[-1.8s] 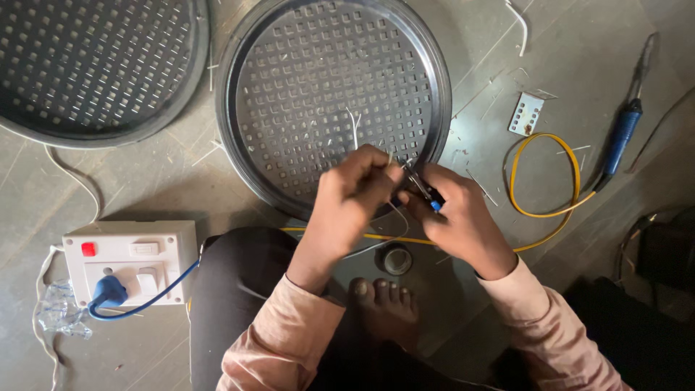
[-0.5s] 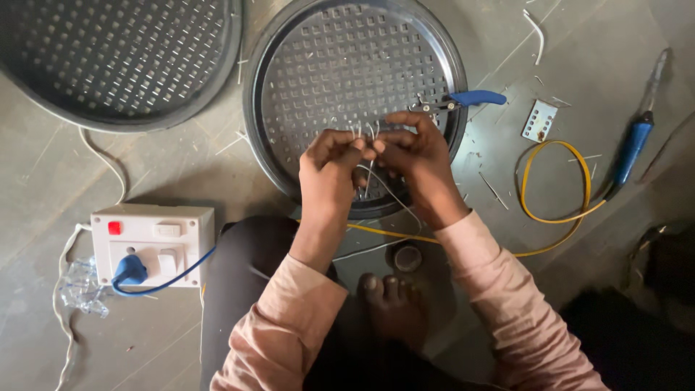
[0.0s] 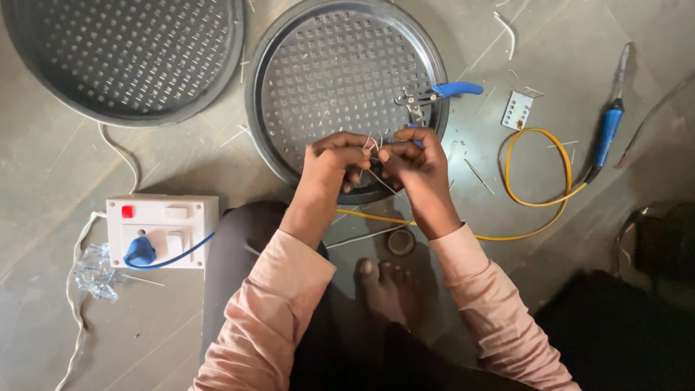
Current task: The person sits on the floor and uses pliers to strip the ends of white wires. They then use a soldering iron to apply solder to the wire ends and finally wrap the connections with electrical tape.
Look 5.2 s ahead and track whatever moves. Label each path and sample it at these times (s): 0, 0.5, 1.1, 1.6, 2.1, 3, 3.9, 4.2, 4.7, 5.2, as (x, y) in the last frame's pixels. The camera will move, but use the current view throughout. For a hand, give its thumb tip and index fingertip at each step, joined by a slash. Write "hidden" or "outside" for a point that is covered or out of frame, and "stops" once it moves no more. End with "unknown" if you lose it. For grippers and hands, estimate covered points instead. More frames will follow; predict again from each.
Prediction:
thin white wires: (370, 171) (366, 170) (363, 170) (363, 171) (387, 181) (378, 188) (381, 177) stops
left hand: (362, 153)/(371, 147) (369, 147)/(372, 143) (372, 144)/(373, 140) (370, 144)/(376, 145) (384, 166)/(388, 172) (398, 181)/(393, 180) (387, 157)/(387, 150) (385, 155)/(387, 147) (386, 152)/(387, 144) (384, 153)/(382, 144)
right hand: (384, 156)/(398, 136) (381, 155)/(396, 139) (381, 153)/(399, 135) (393, 164)/(396, 155) (419, 170)/(398, 158) (408, 182)/(415, 162) (405, 161)/(400, 173) (407, 157)/(410, 148) (407, 161)/(400, 161) (397, 157)/(391, 160)

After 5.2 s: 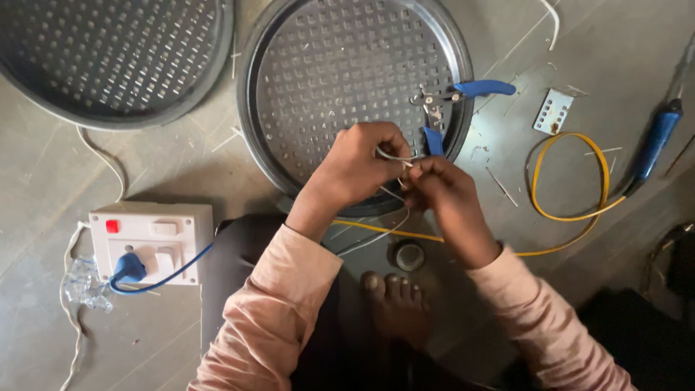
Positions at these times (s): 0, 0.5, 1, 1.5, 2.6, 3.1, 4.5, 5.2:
right hand: (415, 171)/(408, 173) (423, 168)/(412, 175) (417, 170)/(421, 163) (415, 177)/(424, 171) (417, 171)/(422, 164) (421, 160)/(415, 167) (419, 166)/(427, 161) (413, 166)/(417, 158)

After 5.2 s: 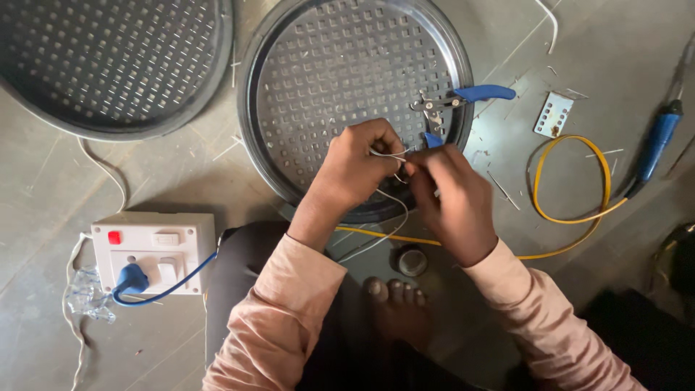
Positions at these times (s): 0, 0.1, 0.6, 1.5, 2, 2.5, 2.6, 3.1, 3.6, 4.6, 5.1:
thin white wires: (387, 192) (386, 191) (386, 192) (395, 199) (401, 203) (395, 200) (395, 199) (395, 197) (395, 198) (394, 198) (391, 204)
left hand: (393, 161)/(393, 151) (394, 162)/(392, 152) (394, 156)/(391, 149) (401, 140)/(409, 129) (392, 155)/(402, 146) (394, 149)/(402, 142) (394, 147)/(403, 142) (390, 144)/(394, 143) (394, 151)/(398, 149) (393, 157)/(400, 147) (392, 157)/(397, 149)
right hand: (412, 168)/(416, 161) (411, 153)/(400, 164) (411, 168)/(407, 169) (417, 164)/(419, 159) (423, 161)/(426, 152) (404, 161)/(407, 158) (408, 163)/(411, 159) (406, 168)/(410, 160) (412, 160)/(411, 158) (413, 164)/(418, 152) (414, 163)/(410, 170)

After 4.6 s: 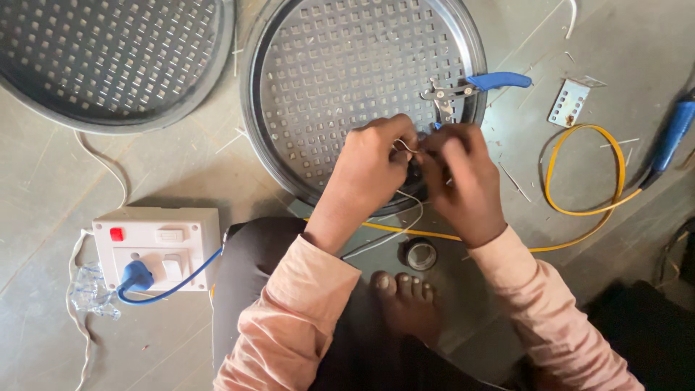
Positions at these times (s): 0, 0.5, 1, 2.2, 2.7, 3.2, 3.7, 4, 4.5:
right hand: (423, 157)/(429, 145) (423, 156)/(418, 162) (426, 160)/(421, 147) (425, 155)/(433, 148) (427, 147)/(413, 167) (424, 151)/(414, 166) (425, 158)/(416, 156) (424, 157)/(432, 148) (443, 145)/(437, 153)

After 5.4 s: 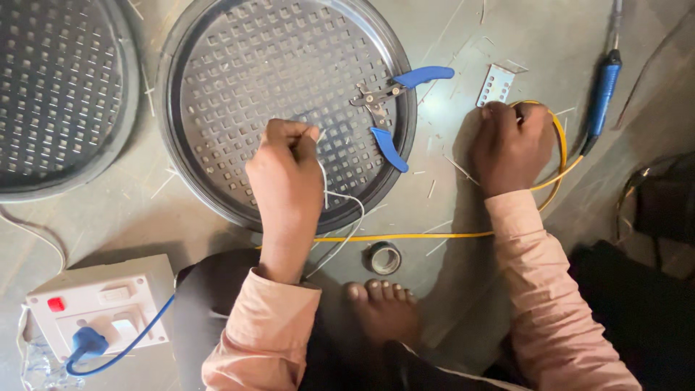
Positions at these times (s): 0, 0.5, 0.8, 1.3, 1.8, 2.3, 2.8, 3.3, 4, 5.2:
thin white wires: (327, 192) (327, 196) (331, 202) (342, 208) (346, 213) (357, 216) stops
small perforated metal plate with flux: (495, 86) (490, 83) (485, 74) (489, 57) (479, 63) stops
left hand: (309, 131)/(301, 135) (322, 136)/(316, 142) (341, 139)/(334, 144) (364, 156)/(347, 153) (364, 162)/(366, 154) (378, 159)/(374, 156) (369, 150)/(363, 152) (366, 149)/(359, 150) (366, 148)/(359, 150) (371, 151)/(368, 142)
right hand: (488, 114)/(492, 111) (489, 116)/(491, 104) (487, 117)/(487, 92) (487, 116)/(493, 77) (488, 136)/(479, 96) (411, 171)/(383, 138) (416, 169)/(387, 146) (396, 187)/(380, 141) (396, 180)/(376, 143) (405, 176)/(384, 133)

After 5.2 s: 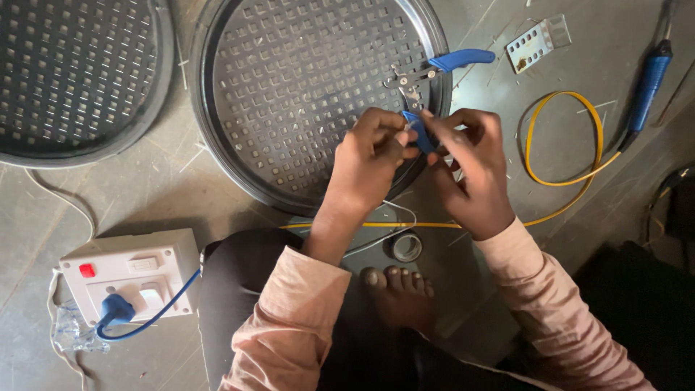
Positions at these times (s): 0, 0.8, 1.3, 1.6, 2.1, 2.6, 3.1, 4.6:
left hand: (406, 135)/(402, 125) (401, 136)/(399, 133) (409, 147)/(409, 143) (411, 149)/(410, 147) (413, 147)/(412, 144) (411, 148)/(410, 146) (410, 149)/(412, 146) (408, 146)/(405, 143)
right hand: (440, 161)/(425, 114) (456, 150)/(447, 120) (536, 88)/(538, 67) (533, 86)/(530, 76) (527, 96)/(524, 78) (517, 100)/(520, 80) (535, 90)/(549, 77) (434, 175)/(434, 137)

